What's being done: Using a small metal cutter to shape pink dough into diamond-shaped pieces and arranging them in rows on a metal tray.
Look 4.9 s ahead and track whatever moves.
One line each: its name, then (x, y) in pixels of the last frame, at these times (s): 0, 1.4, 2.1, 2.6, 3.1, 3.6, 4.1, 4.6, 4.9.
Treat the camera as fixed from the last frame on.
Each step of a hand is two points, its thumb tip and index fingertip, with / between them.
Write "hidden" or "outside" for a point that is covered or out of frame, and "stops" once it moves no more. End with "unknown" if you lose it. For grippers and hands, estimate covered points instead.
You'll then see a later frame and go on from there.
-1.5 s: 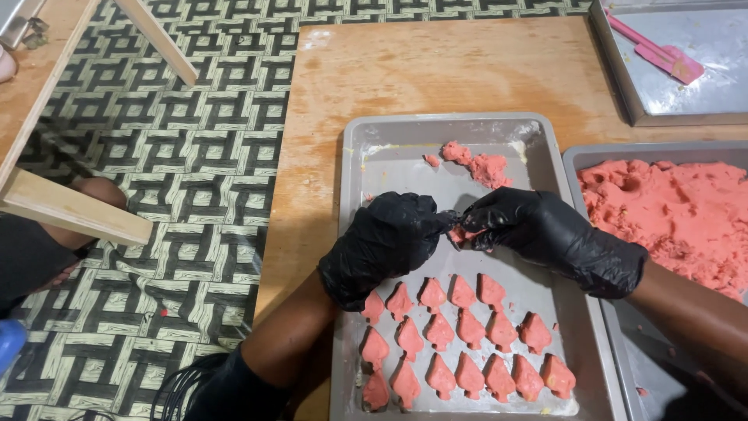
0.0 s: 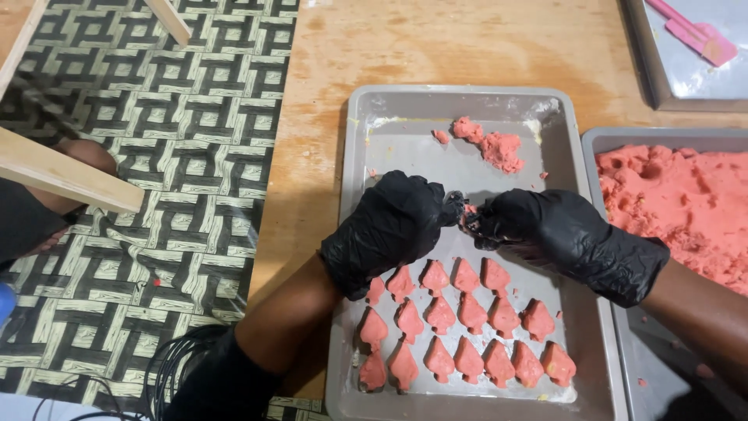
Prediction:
left hand: (425, 217)/(427, 228) (450, 226)/(434, 213) (461, 239)/(454, 223) (453, 252)/(447, 236) (448, 241)/(444, 230) (446, 235)/(450, 228) stops
right hand: (485, 242)/(490, 215) (462, 184)/(467, 172) (459, 200)/(459, 183) (458, 188)/(459, 176) (465, 185)/(469, 179) (462, 194)/(463, 185) (455, 207)/(455, 193) (463, 182)/(464, 180) (473, 174)/(471, 174)

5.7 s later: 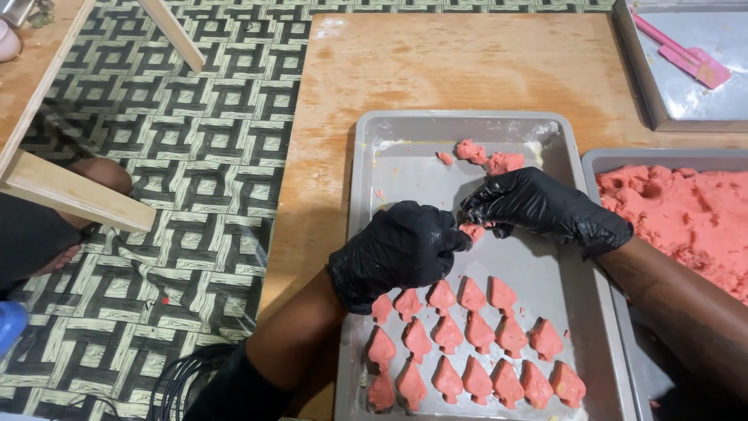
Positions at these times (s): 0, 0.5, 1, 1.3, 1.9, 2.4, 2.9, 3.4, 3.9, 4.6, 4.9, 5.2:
small pink dough scrap: (481, 208) (484, 203) hidden hidden hidden hidden hidden hidden (502, 198) stops
left hand: (449, 254)/(456, 247) (451, 251)/(444, 249) (437, 232)/(427, 243) (436, 232)/(429, 243) (439, 236)/(441, 237) (446, 230)/(450, 229) (444, 231)/(446, 225) (454, 229)/(446, 231) (456, 243)/(445, 234) (447, 231)/(438, 235) (450, 228)/(440, 233) (448, 234)/(450, 225)
right hand: (472, 214)/(474, 207) (482, 184)/(484, 183) (489, 240)/(473, 208) (496, 302)/(472, 212) (491, 280)/(469, 214) (487, 293)/(477, 208) (491, 294)/(468, 220) (495, 296)/(472, 221) (506, 310)/(480, 228) (485, 318)/(456, 229) (490, 321)/(455, 228) (487, 303)/(466, 223)

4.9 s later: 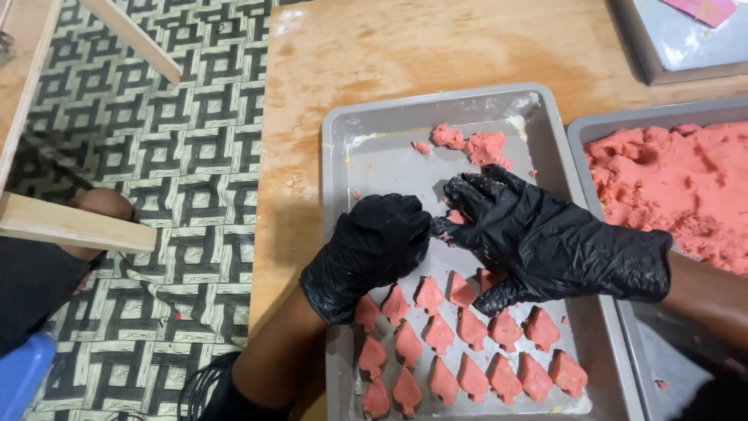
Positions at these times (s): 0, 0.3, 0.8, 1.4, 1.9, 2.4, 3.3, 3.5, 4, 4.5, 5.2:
small metal cutter: hidden (447, 232) (447, 233) (447, 232) (446, 231) (446, 231) (447, 230) (447, 232) (445, 231) (444, 230) (476, 206)
left hand: (423, 225)/(414, 232) (425, 230)/(426, 220) (436, 249)/(432, 211) (434, 250)/(433, 215) (435, 242)/(428, 212) (419, 228)/(411, 237) (423, 239)/(440, 206) (422, 237)/(443, 206) (426, 240)/(430, 232) (426, 231)/(412, 238) (464, 251)/(466, 195)
right hand: (476, 317)/(429, 225) (471, 299)/(439, 218) (464, 295)/(434, 210) (463, 293)/(442, 208) (463, 288)/(446, 197) (469, 283)/(445, 202) (464, 276)/(468, 172) (475, 239)/(460, 206) (469, 225)/(470, 226) (476, 231)/(471, 223) (470, 223)/(457, 198)

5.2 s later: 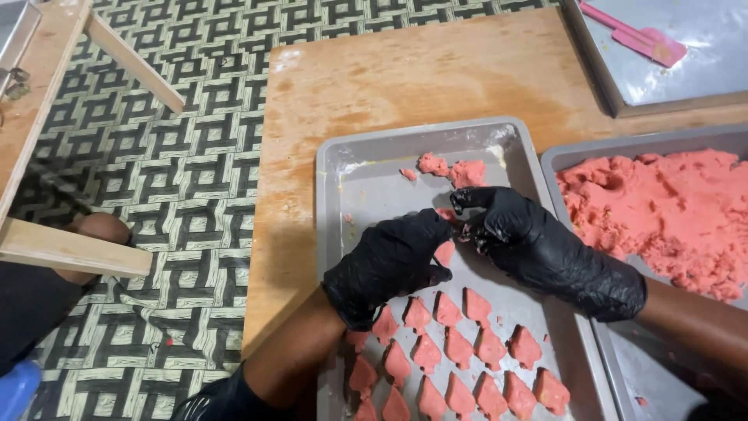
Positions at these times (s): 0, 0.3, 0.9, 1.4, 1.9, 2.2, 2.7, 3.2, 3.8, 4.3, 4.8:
small metal cutter: (459, 232) (451, 235) hidden hidden hidden (442, 229) (426, 238) hidden hidden (388, 199) (388, 199)
left hand: (450, 274)/(451, 221) (453, 271)/(444, 228) (429, 259)/(425, 244) (450, 272)/(436, 238) (449, 270)/(440, 239) (440, 265)/(435, 237) (433, 258)/(434, 220) (412, 254)/(415, 230) (412, 237)/(409, 221) (427, 252)/(415, 253) (415, 244)/(407, 244)
right hand: (453, 247)/(440, 224) (452, 249)/(435, 222) (447, 234)/(429, 205) (452, 241)/(436, 208) (452, 249)/(437, 211) (451, 257)/(437, 216) (449, 249)/(444, 207) (469, 246)/(460, 199) (452, 233)/(452, 186) (456, 241)/(449, 208) (461, 249)/(435, 217)

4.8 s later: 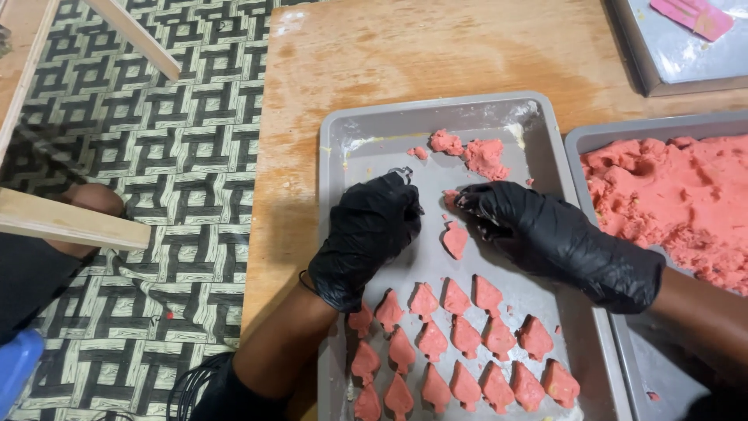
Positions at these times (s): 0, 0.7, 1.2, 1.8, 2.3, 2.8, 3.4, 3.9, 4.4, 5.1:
spade-shaped pink dough piece: (455, 240) (447, 251) (467, 244) (489, 255) (480, 270) (507, 274) (508, 283) (510, 292) stops
left hand: (426, 226)/(418, 226) (415, 206)/(410, 213) (412, 213)/(408, 213) (413, 210)/(408, 212) (416, 203)/(411, 207) (415, 200)/(409, 206) (418, 192)/(409, 200) (417, 186)/(408, 196) (417, 178)/(407, 189) (399, 184)/(411, 160)
right hand: (478, 235)/(452, 199) (441, 269)/(421, 225) (481, 259)/(477, 221) (482, 253)/(512, 237) (459, 264)/(424, 244) (510, 275)/(480, 253) (533, 278)/(481, 252) (520, 291)/(512, 278) (550, 272)/(522, 267) (538, 249)/(498, 244)

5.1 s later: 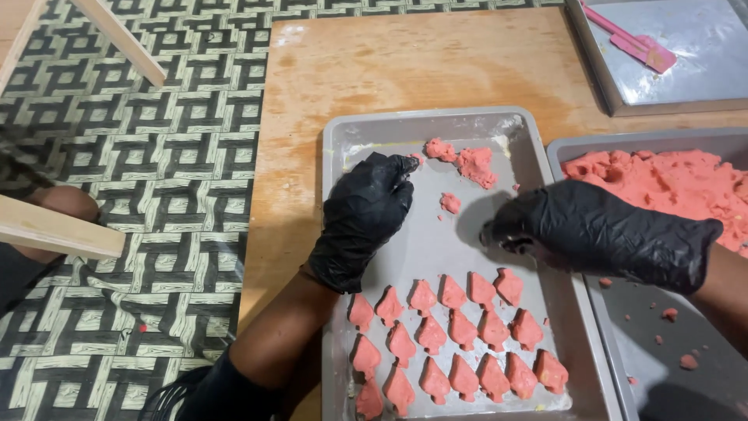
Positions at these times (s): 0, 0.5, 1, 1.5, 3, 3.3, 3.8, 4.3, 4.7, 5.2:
large pink dough lump: (476, 165) (476, 165) (476, 165) (476, 165) (458, 160) (469, 160) (464, 163) (469, 155) stops
small pink dough lump: (439, 150) (439, 150) (439, 150) (439, 150) (446, 162) (448, 164) hidden hidden hidden hidden
pinch of pink dough: hidden hidden hidden hidden hidden hidden (460, 176) (425, 190) (423, 205) (430, 206)
left hand: (401, 182)/(412, 159) (408, 190)/(414, 172) (408, 193)/(415, 175) (394, 142)/(398, 125) (385, 149)/(393, 136) (389, 152)/(398, 140) (395, 183)/(397, 156) (393, 173)/(399, 148) (404, 183)/(410, 160) (403, 187)/(409, 163)
right hand: (529, 243)/(492, 240) (524, 287)/(524, 297) (530, 292)/(530, 304) (454, 190)/(442, 188) (485, 180)/(473, 161) (492, 206)/(488, 197) (488, 175)/(465, 161) (414, 197)/(414, 175) (435, 218)/(432, 214) (444, 217)/(445, 197)

